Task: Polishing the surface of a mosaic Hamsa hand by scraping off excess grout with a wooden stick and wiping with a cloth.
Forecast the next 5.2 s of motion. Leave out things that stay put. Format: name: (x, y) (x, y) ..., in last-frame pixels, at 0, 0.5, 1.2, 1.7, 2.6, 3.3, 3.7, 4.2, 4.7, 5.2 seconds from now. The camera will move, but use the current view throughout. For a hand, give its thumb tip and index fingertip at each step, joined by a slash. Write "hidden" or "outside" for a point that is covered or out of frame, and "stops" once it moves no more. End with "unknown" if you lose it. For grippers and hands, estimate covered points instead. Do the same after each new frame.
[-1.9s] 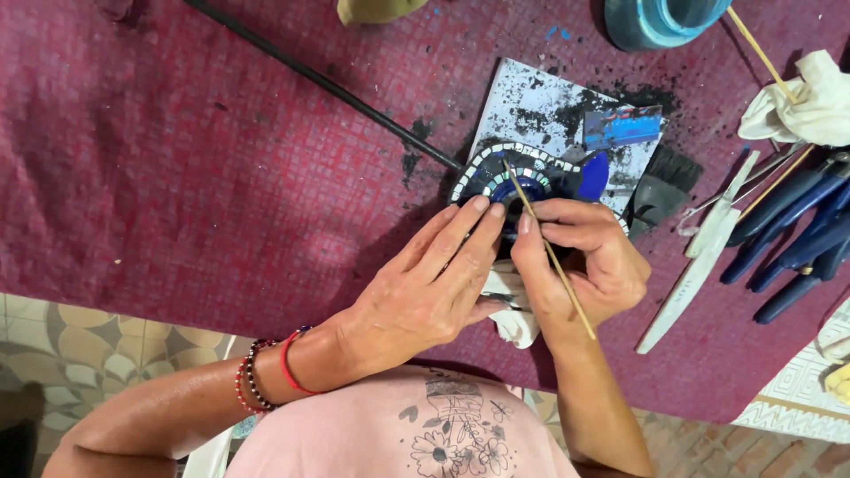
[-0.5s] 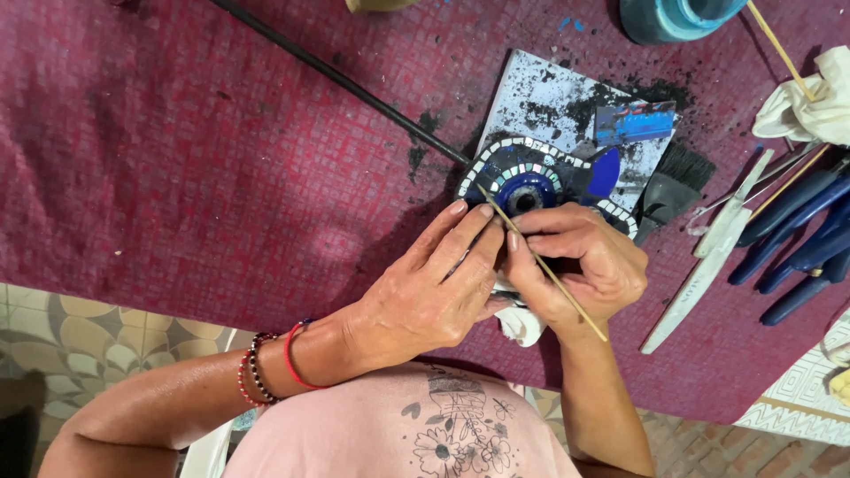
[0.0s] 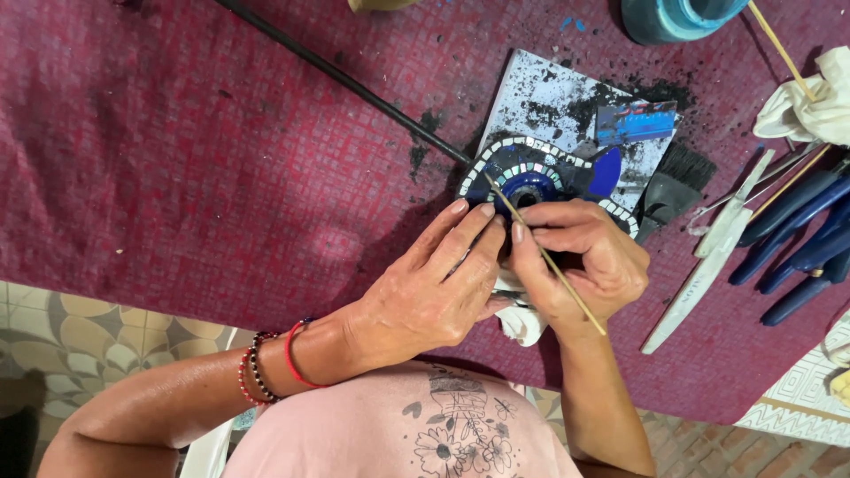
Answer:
thin wooden stick: (545, 255) (612, 278) (551, 277) (544, 280) (539, 284) (544, 284) (549, 279) (551, 280) (556, 278) (559, 282)
left hand: (520, 297)/(504, 239) (507, 326)/(529, 292) (512, 307)/(504, 263) (506, 304)/(505, 260) (503, 297)/(508, 258) (506, 300)/(506, 260) (512, 302)/(507, 264) (509, 303)/(499, 266) stops
right hand: (519, 215)/(541, 243) (578, 240)/(602, 264) (528, 235)/(549, 271) (520, 243)/(542, 271) (514, 245)/(532, 274) (519, 243)/(536, 271) (520, 241)/(543, 268) (519, 241)/(545, 268) stops

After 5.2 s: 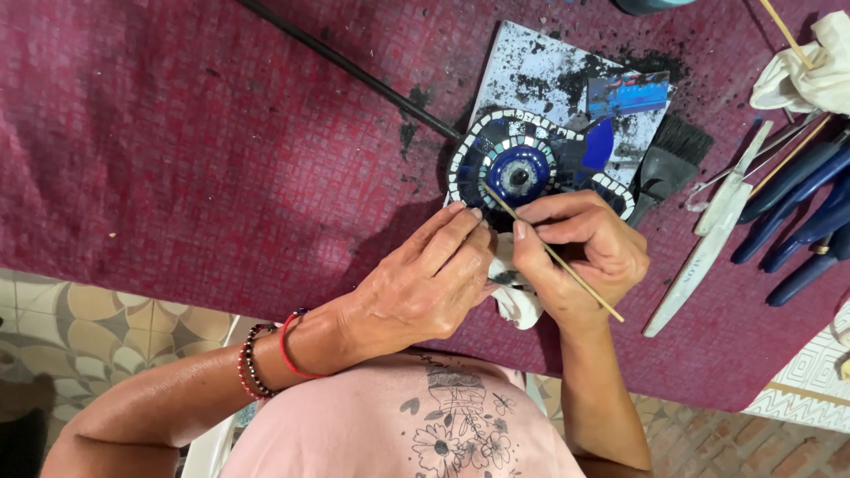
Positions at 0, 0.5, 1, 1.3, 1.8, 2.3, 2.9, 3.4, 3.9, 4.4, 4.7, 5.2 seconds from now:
thin wooden stick: (554, 254) (549, 258) (550, 260) (541, 253) (571, 255) (492, 281) (461, 256) (461, 250) (462, 251) (465, 249) (493, 290) (639, 198)
left hand: (507, 279)/(494, 237) (505, 277)/(494, 241) (504, 279)/(491, 239) (502, 274)/(491, 239) (507, 278)/(492, 240) (478, 231)/(471, 190) (470, 222)/(459, 177) (470, 219)/(457, 178) (471, 228)/(458, 183) (470, 221)/(453, 191) (491, 239)/(467, 193) (514, 296)/(543, 226)
right hand: (517, 216)/(545, 240) (517, 217)/(544, 246) (522, 219)/(544, 247) (517, 215)/(540, 245) (541, 219)/(573, 240) (478, 210)/(500, 254) (479, 216)/(491, 259) (479, 212)/(485, 252) (474, 213)/(487, 252) (483, 208)/(488, 248) (485, 236)/(481, 268) (582, 167)/(636, 170)

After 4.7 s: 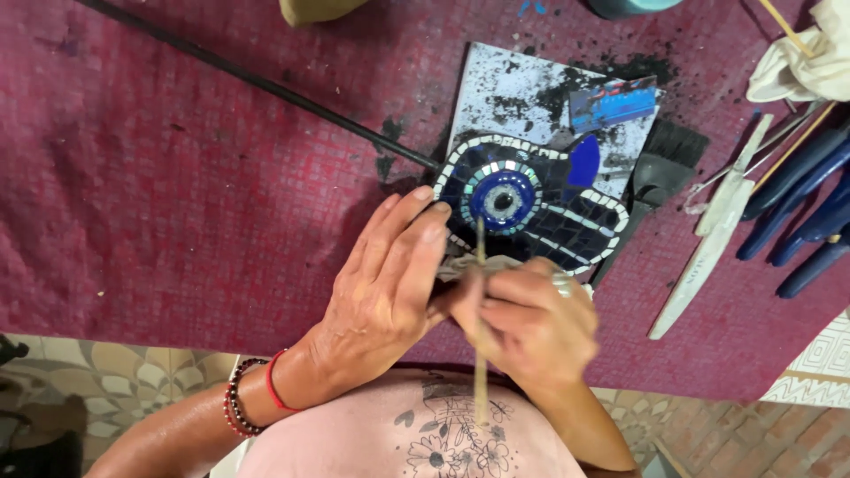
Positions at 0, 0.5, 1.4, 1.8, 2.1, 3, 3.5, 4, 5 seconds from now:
thin wooden stick: (481, 323) (623, 222) (664, 196) (676, 201) (678, 207) (620, 276) (617, 270) (613, 285) (558, 324)
left hand: (474, 273)/(441, 235) (506, 319)/(528, 250) (513, 307)/(519, 252) (513, 306)/(518, 252) (512, 305)/(519, 252) (511, 308)/(516, 286) (507, 305)/(511, 287) (503, 309)/(510, 288) (498, 316)/(502, 293)
right hand: (468, 269)/(467, 298) (563, 191)/(618, 195) (603, 185)/(633, 190) (612, 190)/(642, 197) (613, 197)/(641, 203) (591, 246)/(611, 265) (588, 241)/(616, 266) (585, 252)/(606, 278) (528, 294)/(551, 314)

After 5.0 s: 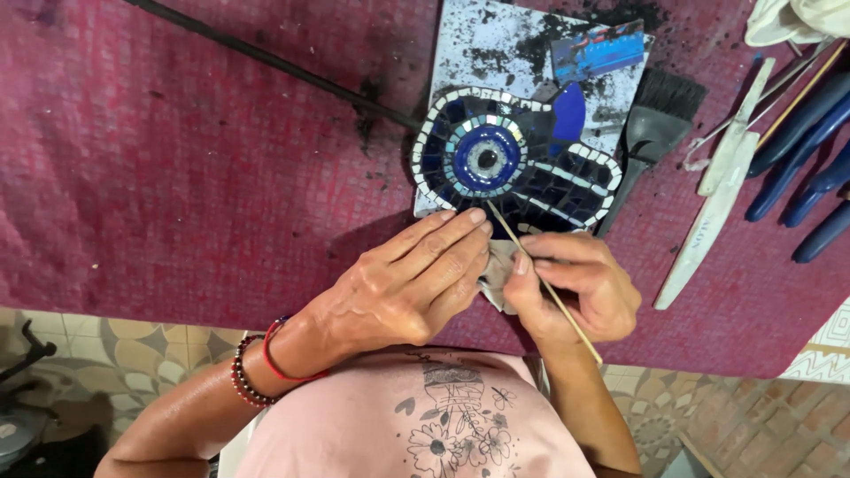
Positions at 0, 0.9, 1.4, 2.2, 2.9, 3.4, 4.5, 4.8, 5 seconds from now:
thin wooden stick: (545, 281) (516, 263) (518, 248) (506, 251) (506, 243) (508, 246) (509, 242) (512, 263) (516, 262)
left hand: (480, 272)/(486, 251) (464, 276)/(478, 249) (459, 275)/(470, 254) (452, 273)/(467, 251) (455, 272)/(470, 253) (459, 274)/(468, 256) (456, 275)/(470, 250) (452, 277)/(470, 248) (452, 277)/(461, 260)
right hand: (514, 252)/(538, 273) (483, 232)/(504, 249) (483, 219)/(506, 239) (474, 221)/(497, 238) (474, 216)/(492, 229) (475, 220)/(496, 233) (483, 210)/(499, 231) (478, 230)/(500, 251) (485, 232)/(506, 252)

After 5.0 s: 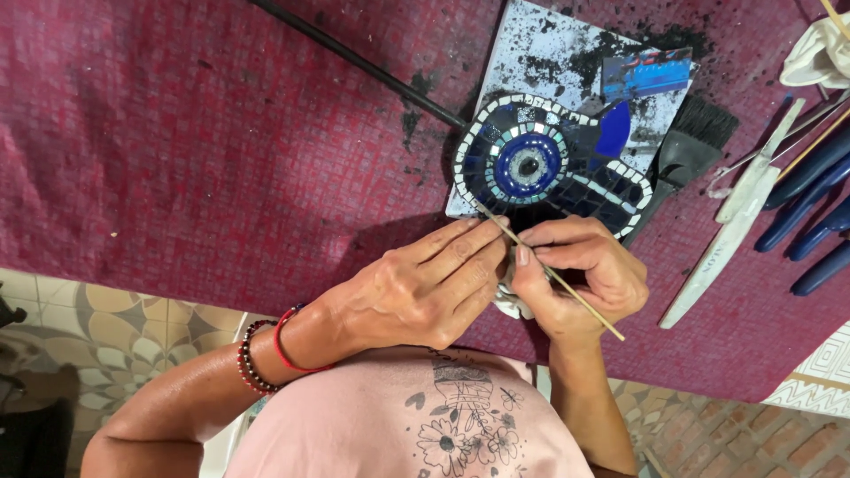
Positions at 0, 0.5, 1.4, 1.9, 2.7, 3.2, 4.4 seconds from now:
thin wooden stick: (550, 271) (551, 265) (548, 262) (548, 262) (552, 258) (596, 277) (589, 278)
left hand: (492, 280)/(497, 263) (498, 280)/(500, 251) (495, 279)/(499, 250) (496, 278)/(500, 251) (496, 277)/(499, 250) (508, 306)/(529, 277) (513, 292)/(530, 274)
right hand: (521, 238)/(540, 260) (519, 231)/(541, 254) (517, 230)/(543, 255) (520, 231)/(542, 253) (527, 226)/(548, 250) (573, 249)/(591, 268) (549, 248)/(573, 266)

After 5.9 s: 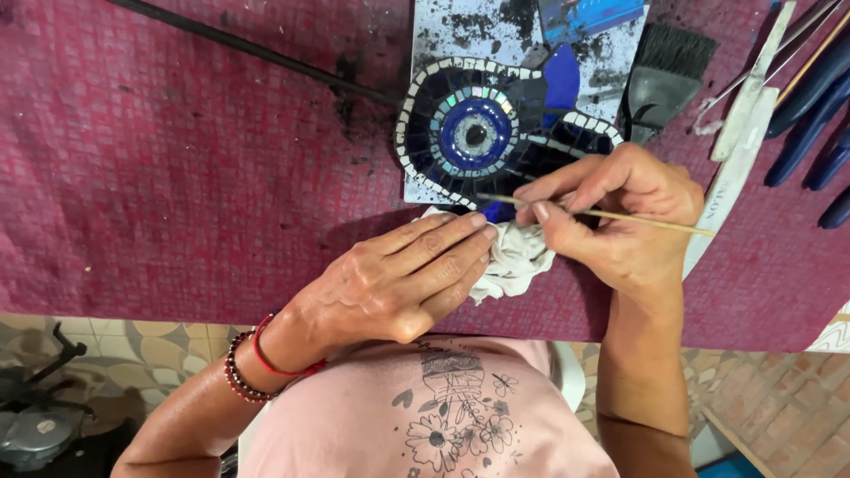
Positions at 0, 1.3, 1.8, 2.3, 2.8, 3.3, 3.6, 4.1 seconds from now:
right hand: (537, 207)/(575, 208) (539, 210)/(582, 212) (524, 207)/(566, 214) (519, 204)/(559, 210) (516, 203)/(557, 215) (517, 201)/(561, 212) (524, 196)/(572, 208) (520, 203)/(567, 215)

